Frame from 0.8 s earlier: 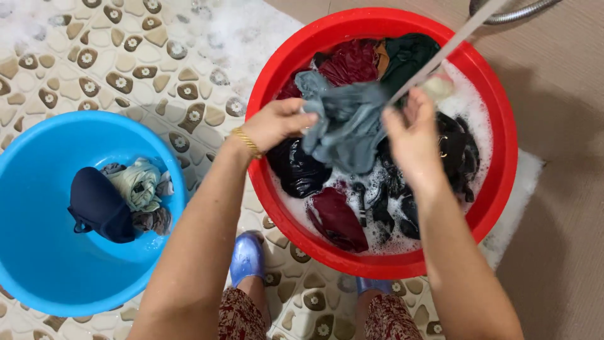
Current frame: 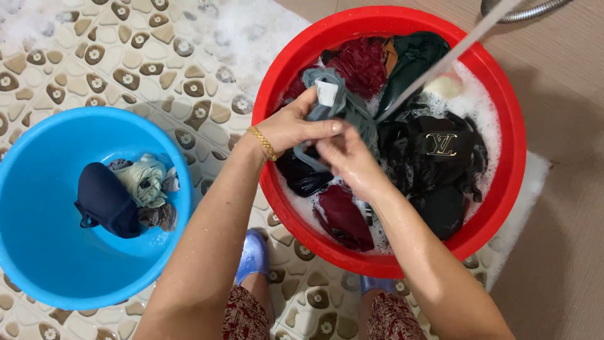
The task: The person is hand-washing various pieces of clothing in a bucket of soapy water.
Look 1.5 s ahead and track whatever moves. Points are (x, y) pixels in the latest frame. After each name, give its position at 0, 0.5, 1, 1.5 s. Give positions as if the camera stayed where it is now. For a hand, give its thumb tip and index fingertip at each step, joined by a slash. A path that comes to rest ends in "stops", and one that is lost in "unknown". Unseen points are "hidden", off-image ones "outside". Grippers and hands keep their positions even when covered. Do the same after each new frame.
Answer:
grey-blue garment: (338, 111) (330, 116) (342, 114) (362, 114)
left hand: (337, 122)/(339, 98) (324, 96)/(330, 119) (321, 97)/(340, 75) (350, 77)/(330, 91)
right hand: (326, 140)/(328, 122) (353, 123)/(347, 116) (373, 128)/(375, 103) (386, 116)/(366, 84)

